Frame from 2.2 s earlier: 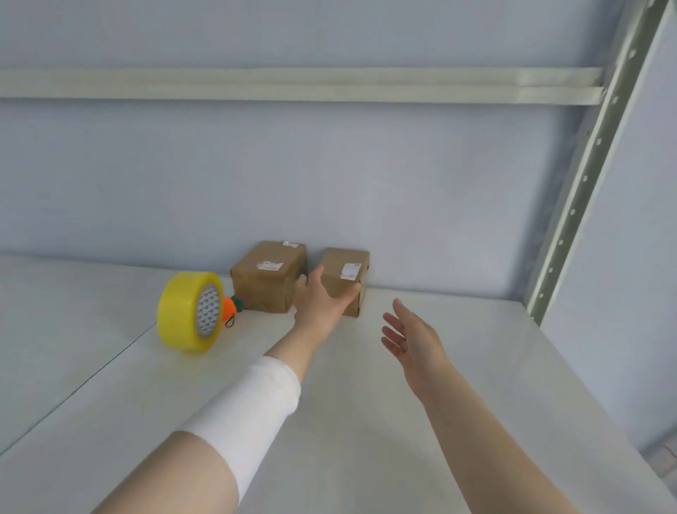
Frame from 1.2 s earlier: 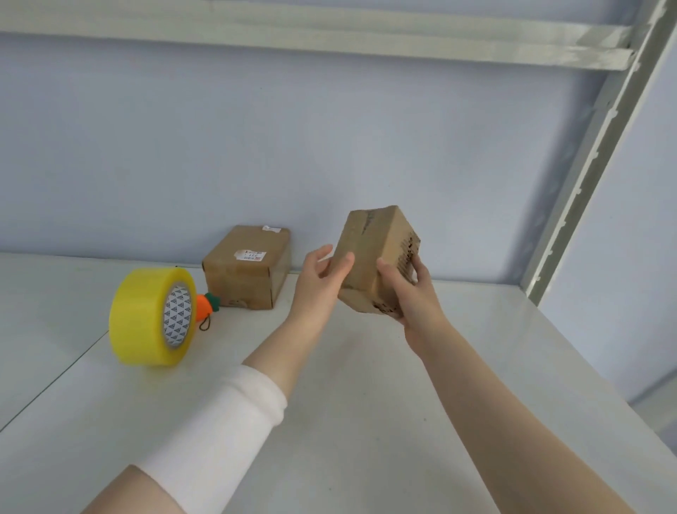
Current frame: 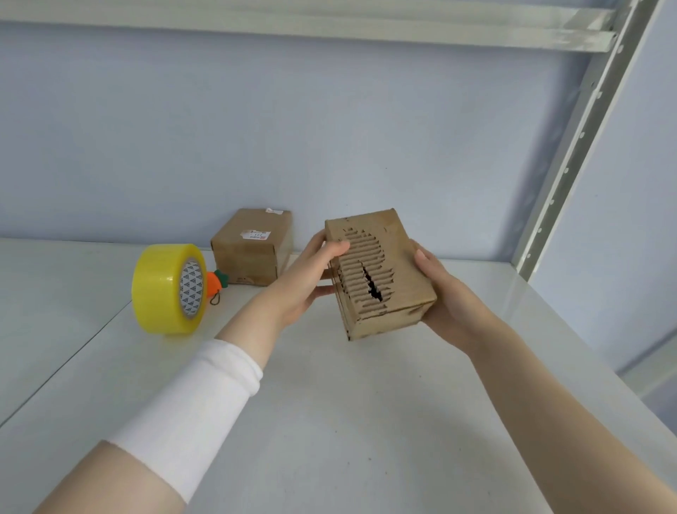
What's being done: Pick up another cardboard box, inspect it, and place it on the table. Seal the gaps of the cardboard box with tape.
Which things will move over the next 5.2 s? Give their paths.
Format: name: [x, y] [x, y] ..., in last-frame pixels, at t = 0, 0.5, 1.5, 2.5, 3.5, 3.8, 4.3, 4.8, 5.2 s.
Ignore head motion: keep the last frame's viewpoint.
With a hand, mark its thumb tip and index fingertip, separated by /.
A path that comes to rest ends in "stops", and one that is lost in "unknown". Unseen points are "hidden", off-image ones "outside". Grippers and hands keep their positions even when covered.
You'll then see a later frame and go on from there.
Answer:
small cardboard box with torn face: [379, 273] [360, 321] [341, 325] stops
yellow tape roll: [170, 289] [170, 289] [170, 289] [208, 347] [266, 261] [348, 235] [379, 259] [360, 255] [362, 245]
orange carrot-shaped cutter: [215, 283] [215, 283] [215, 283] [216, 250] [432, 366] stops
left hand: [347, 240]/[354, 235] [326, 275]/[353, 291] [124, 283]/[96, 257] [185, 263]/[165, 283] [262, 151]/[251, 160] [325, 141]/[314, 150] [353, 202]/[347, 209] [344, 234]/[338, 242] [349, 246]/[352, 238]
right hand: [414, 249]/[395, 245] [388, 291]/[365, 298] [183, 236]/[207, 223] [168, 234]/[188, 239] [412, 281]/[404, 276] [306, 256]/[319, 254] [328, 284]/[338, 251] [333, 229]/[328, 247] [322, 231]/[317, 234]

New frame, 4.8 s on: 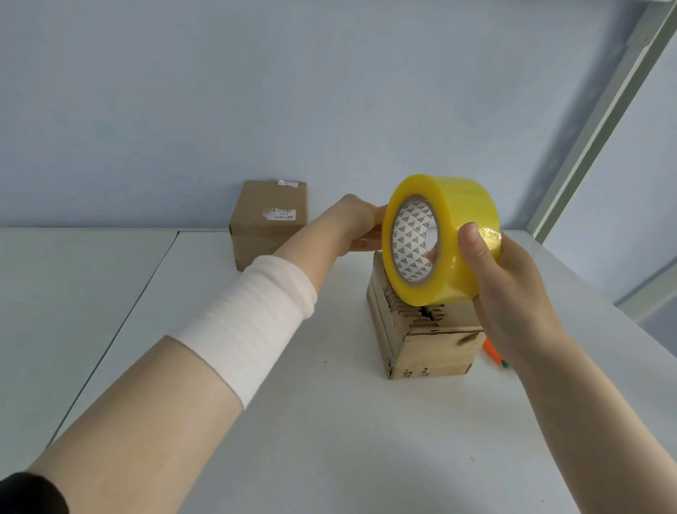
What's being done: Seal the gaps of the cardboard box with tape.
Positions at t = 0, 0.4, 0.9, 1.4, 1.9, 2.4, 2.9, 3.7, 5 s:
small cardboard box with torn face: [423, 324] [423, 324] [423, 324] [423, 324] [423, 324] [423, 324] [423, 324] [423, 324] [412, 310]
yellow tape roll: [440, 241] [444, 230] [438, 237] [437, 235] [438, 235] [439, 238] [452, 256] [479, 423] [529, 326]
left hand: [393, 212]/[390, 222] [399, 225]/[399, 216] [391, 244]/[391, 244] [388, 244]/[387, 249] [392, 250]/[396, 261] [387, 257]/[391, 256] [387, 260]/[390, 255] [428, 234]/[416, 212] [429, 269]/[434, 259]
right hand: [465, 222]/[427, 238] [442, 223]/[427, 225] [450, 202]/[417, 220] [447, 191]/[423, 214] [444, 184]/[419, 207] [450, 225]/[422, 244] [440, 287]/[434, 276] [494, 465]/[452, 421] [594, 281]/[511, 298]

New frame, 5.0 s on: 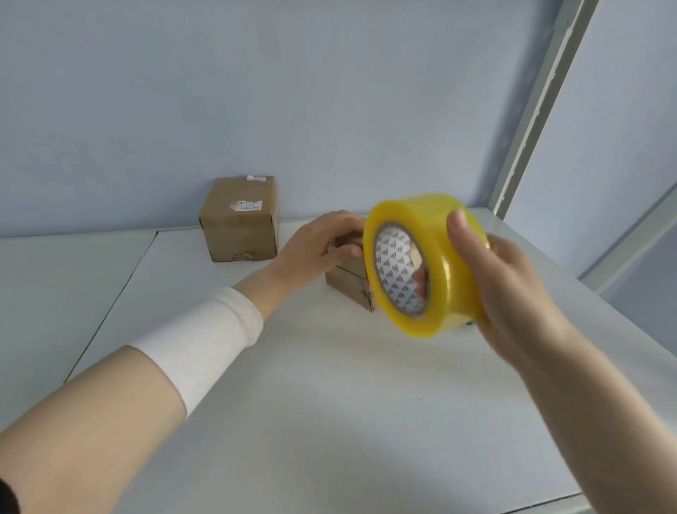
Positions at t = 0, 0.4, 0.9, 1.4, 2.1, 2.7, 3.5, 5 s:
small cardboard box with torn face: [355, 273] [357, 244] [347, 256] [334, 247] [358, 261] [355, 272] [370, 286] [366, 266]
yellow tape roll: [425, 265] [359, 161] [361, 180] [386, 242] [364, 182] [335, 190] [363, 205] [400, 339]
left hand: [367, 237]/[379, 231] [368, 238]/[338, 184] [355, 248]/[333, 193] [356, 250]/[331, 188] [338, 226]/[331, 202] [305, 240]/[310, 243] [324, 226]/[339, 225] [361, 289]/[370, 250]
right hand: [453, 218]/[410, 244] [352, 85]/[341, 142] [370, 152]/[347, 181] [402, 242]/[378, 267] [376, 118]/[357, 170] [342, 181]/[329, 195] [389, 187]/[368, 213] [417, 376]/[390, 344]

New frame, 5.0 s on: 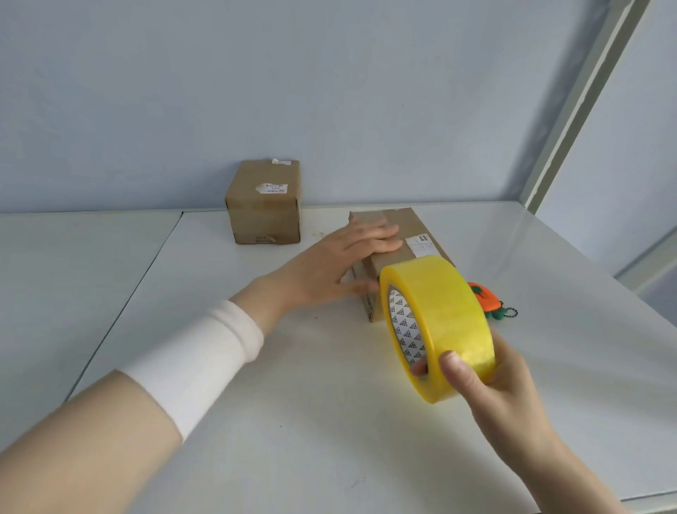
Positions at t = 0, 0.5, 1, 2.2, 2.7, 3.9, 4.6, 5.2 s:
small cardboard box with torn face: [397, 252] [411, 266] [407, 252] [392, 249] [405, 261] [388, 260] [402, 255] [384, 240]
yellow tape roll: [436, 327] [464, 176] [418, 149] [472, 232] [417, 162] [462, 266] [463, 331] [436, 168]
left hand: [388, 276]/[398, 237] [390, 210]/[399, 220] [413, 251]/[377, 195] [405, 224]/[363, 177] [361, 191]/[375, 212] [358, 214]/[372, 212] [400, 292]/[415, 240] [371, 174]/[371, 188]
right hand: [458, 366]/[422, 333] [489, 98]/[447, 166] [423, 130]/[399, 166] [539, 239]/[462, 257] [428, 104]/[411, 145] [511, 221]/[458, 258] [486, 291]/[443, 306] [431, 141]/[408, 169]

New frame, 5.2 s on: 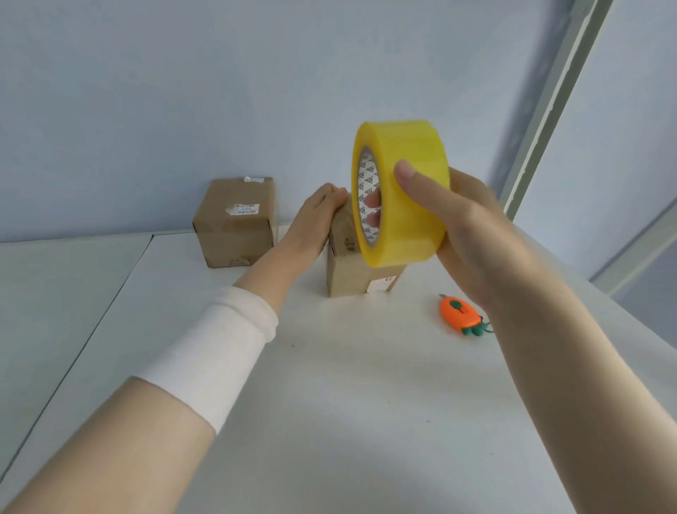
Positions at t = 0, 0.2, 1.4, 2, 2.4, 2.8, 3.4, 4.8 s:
small cardboard box with torn face: [360, 260] [364, 249] [353, 255] [362, 251] [361, 259] [357, 252] [353, 244] [363, 250]
yellow tape roll: [400, 193] [391, 163] [411, 232] [370, 172] [381, 192] [403, 284] [406, 285] [388, 328]
left hand: [343, 193]/[342, 207] [339, 189]/[338, 198] [353, 213]/[349, 196] [327, 198]/[333, 207] [327, 207]/[332, 216] [328, 206]/[332, 218] [351, 261]/[357, 225] [338, 209]/[344, 221]
right hand: [393, 166]/[372, 195] [393, 128]/[370, 172] [427, 192]/[393, 233] [368, 163]/[357, 177] [396, 171]/[370, 190] [402, 247]/[397, 273] [417, 237]/[395, 273] [410, 302]/[365, 325]

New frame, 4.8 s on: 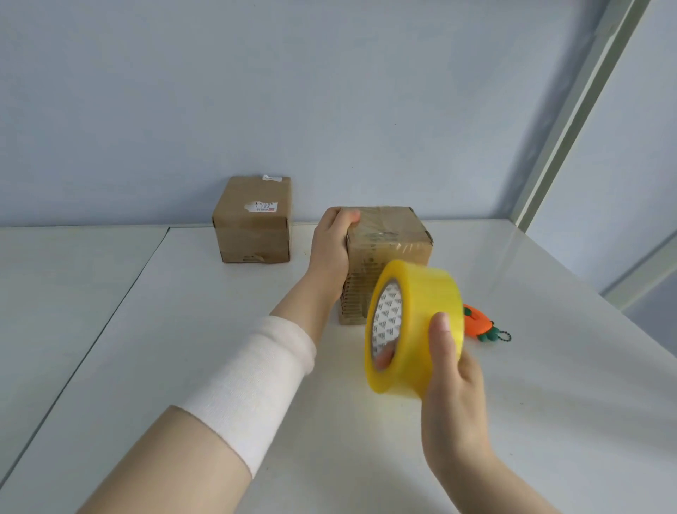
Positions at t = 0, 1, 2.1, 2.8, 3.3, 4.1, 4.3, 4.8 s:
small cardboard box with torn face: [383, 252] [362, 267] [358, 252] [348, 242] stops
yellow tape roll: [414, 329] [377, 193] [381, 321] [403, 358] [384, 343] [390, 343] stops
orange carrot-shaped cutter: [478, 322] [478, 322] [478, 322] [478, 322] [463, 316] [396, 252] [386, 257] [381, 261]
left hand: [361, 210]/[365, 222] [340, 219]/[332, 218] [378, 250]/[383, 228] [349, 244]/[341, 272] [365, 274]/[366, 288] [356, 275]/[361, 285] stops
right hand: [437, 304]/[391, 325] [369, 193]/[364, 200] [373, 278]/[355, 298] [386, 302]/[365, 332] [466, 312]/[474, 312] [376, 257]/[376, 235] [367, 267]/[364, 248] [368, 274]/[360, 259]

